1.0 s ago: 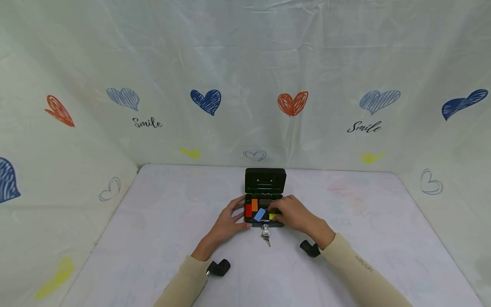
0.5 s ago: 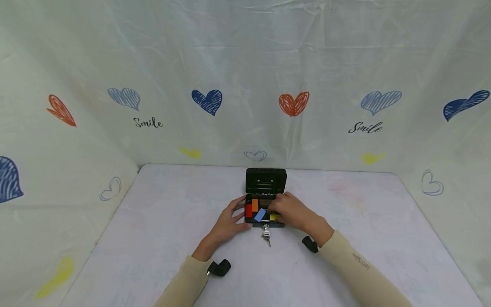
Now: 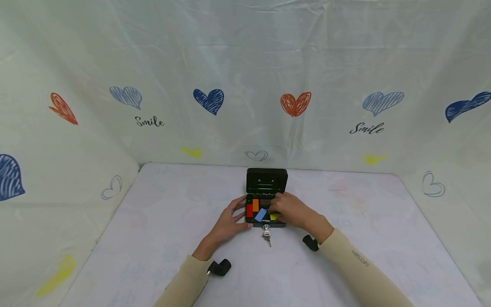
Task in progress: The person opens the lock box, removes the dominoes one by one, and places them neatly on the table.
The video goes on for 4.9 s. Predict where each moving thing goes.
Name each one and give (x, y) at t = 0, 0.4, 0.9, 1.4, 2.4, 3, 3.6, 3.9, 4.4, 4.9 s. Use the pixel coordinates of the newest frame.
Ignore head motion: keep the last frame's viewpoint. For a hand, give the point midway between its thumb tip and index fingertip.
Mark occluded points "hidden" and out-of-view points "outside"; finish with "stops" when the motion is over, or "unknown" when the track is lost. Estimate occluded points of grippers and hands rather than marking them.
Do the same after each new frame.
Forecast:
yellow domino: (275, 217) (274, 213) (274, 211) (280, 210) (308, 201) (320, 195) (325, 192) (327, 192) (327, 193) hidden
right hand: (271, 220) (269, 217) (268, 216) (274, 213) (303, 201) (316, 196) (323, 193) (324, 192) (325, 193) (310, 195)

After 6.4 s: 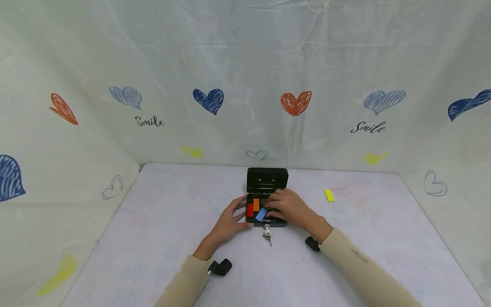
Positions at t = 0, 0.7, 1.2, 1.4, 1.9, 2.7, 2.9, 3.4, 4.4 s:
light blue domino: (262, 214) (261, 216) (260, 215) (260, 215) (265, 209) (291, 203) (301, 202) (320, 201) (339, 196)
right hand: (263, 214) (260, 217) (259, 218) (259, 219) (263, 212) (291, 206) (301, 205) (321, 205) (340, 200)

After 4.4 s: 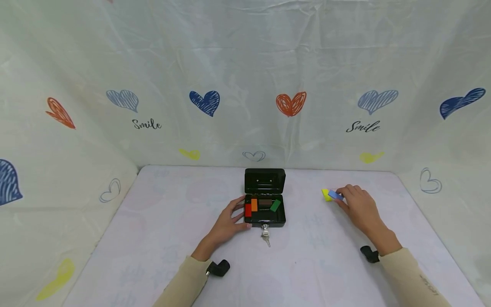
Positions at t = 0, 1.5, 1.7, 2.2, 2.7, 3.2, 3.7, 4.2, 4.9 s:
right hand: (337, 200) (338, 197) (338, 196) (337, 196) (325, 195) (291, 204) (276, 208) (273, 209) (273, 210)

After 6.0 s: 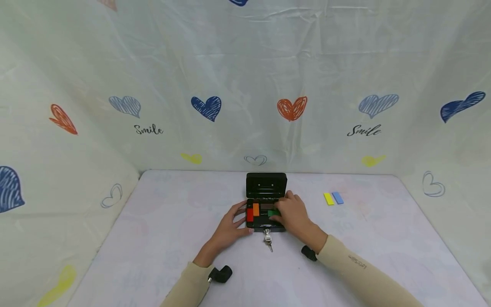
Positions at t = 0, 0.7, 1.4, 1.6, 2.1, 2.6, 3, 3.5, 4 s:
green domino: (274, 213) (274, 212) (285, 205) (294, 203) (313, 200) (328, 200) (336, 200) (346, 196) (350, 194)
right hand: (272, 218) (273, 216) (285, 210) (293, 209) (313, 207) (329, 205) (337, 204) (348, 202) (353, 201)

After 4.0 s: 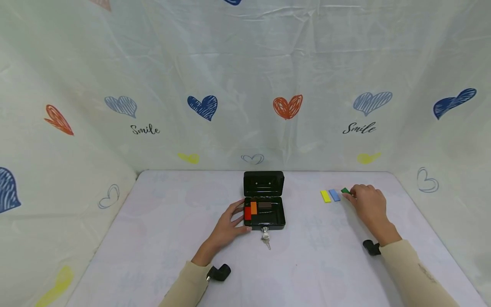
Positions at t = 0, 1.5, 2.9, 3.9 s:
right hand: (350, 198) (345, 199) (305, 202) (266, 209)

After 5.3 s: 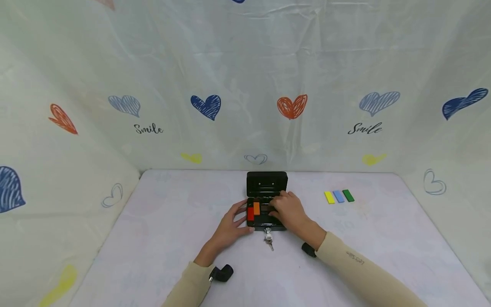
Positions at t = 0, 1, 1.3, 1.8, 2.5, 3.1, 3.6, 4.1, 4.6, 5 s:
brown domino: (267, 207) (266, 207) (266, 207) (275, 203) (293, 206) (317, 200) (337, 197) (350, 194) (355, 195) (357, 195)
right hand: (268, 213) (264, 212) (264, 212) (275, 208) (292, 212) (315, 204) (337, 201) (351, 201) (355, 200) (358, 200)

